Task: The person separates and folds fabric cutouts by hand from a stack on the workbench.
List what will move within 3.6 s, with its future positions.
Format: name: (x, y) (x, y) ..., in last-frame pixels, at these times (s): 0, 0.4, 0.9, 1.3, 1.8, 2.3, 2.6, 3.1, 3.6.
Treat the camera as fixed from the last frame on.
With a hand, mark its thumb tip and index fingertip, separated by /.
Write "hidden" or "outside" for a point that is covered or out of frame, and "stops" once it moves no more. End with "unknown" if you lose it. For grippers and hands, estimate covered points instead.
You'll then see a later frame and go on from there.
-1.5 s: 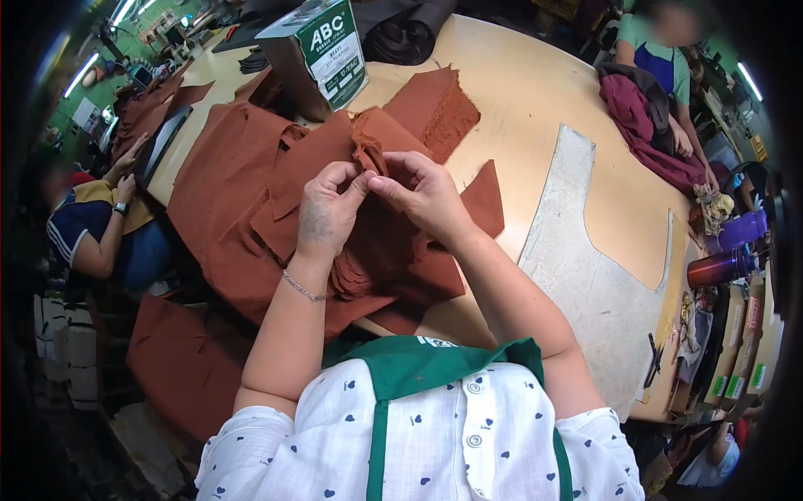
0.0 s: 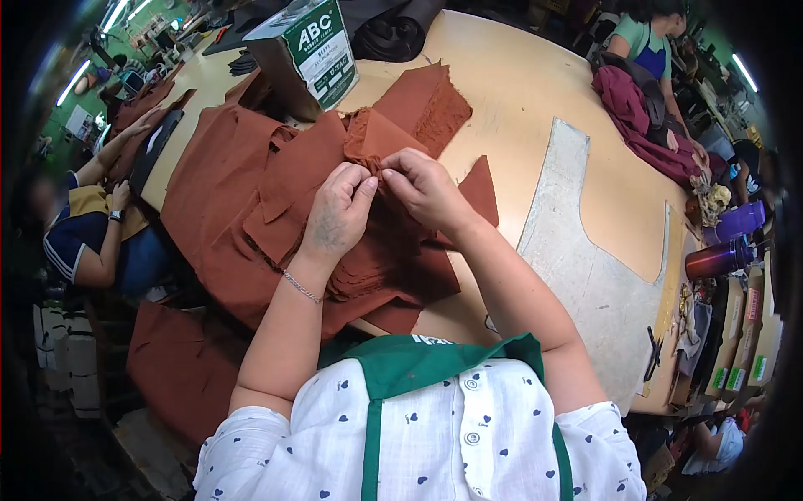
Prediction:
bundle of rust-brown fabric cutouts: (376, 148) (380, 147) (400, 158) (383, 144) (388, 152) (387, 153) (393, 157) stops
left hand: (373, 180)/(369, 183) (378, 179)/(372, 183) (375, 177)/(372, 185) (386, 162)/(381, 177) (382, 177)/(375, 187) (392, 171)/(377, 160) (392, 173)/(378, 159) (385, 182)/(371, 157) (375, 182)/(383, 153)
right hand: (381, 175)/(380, 163) (385, 181)/(383, 167) (412, 157)/(414, 149) (393, 170)/(397, 159) (396, 176)/(388, 142) (406, 169)/(397, 136) (413, 172)/(393, 145) (423, 174)/(414, 162) (415, 179)/(414, 168)

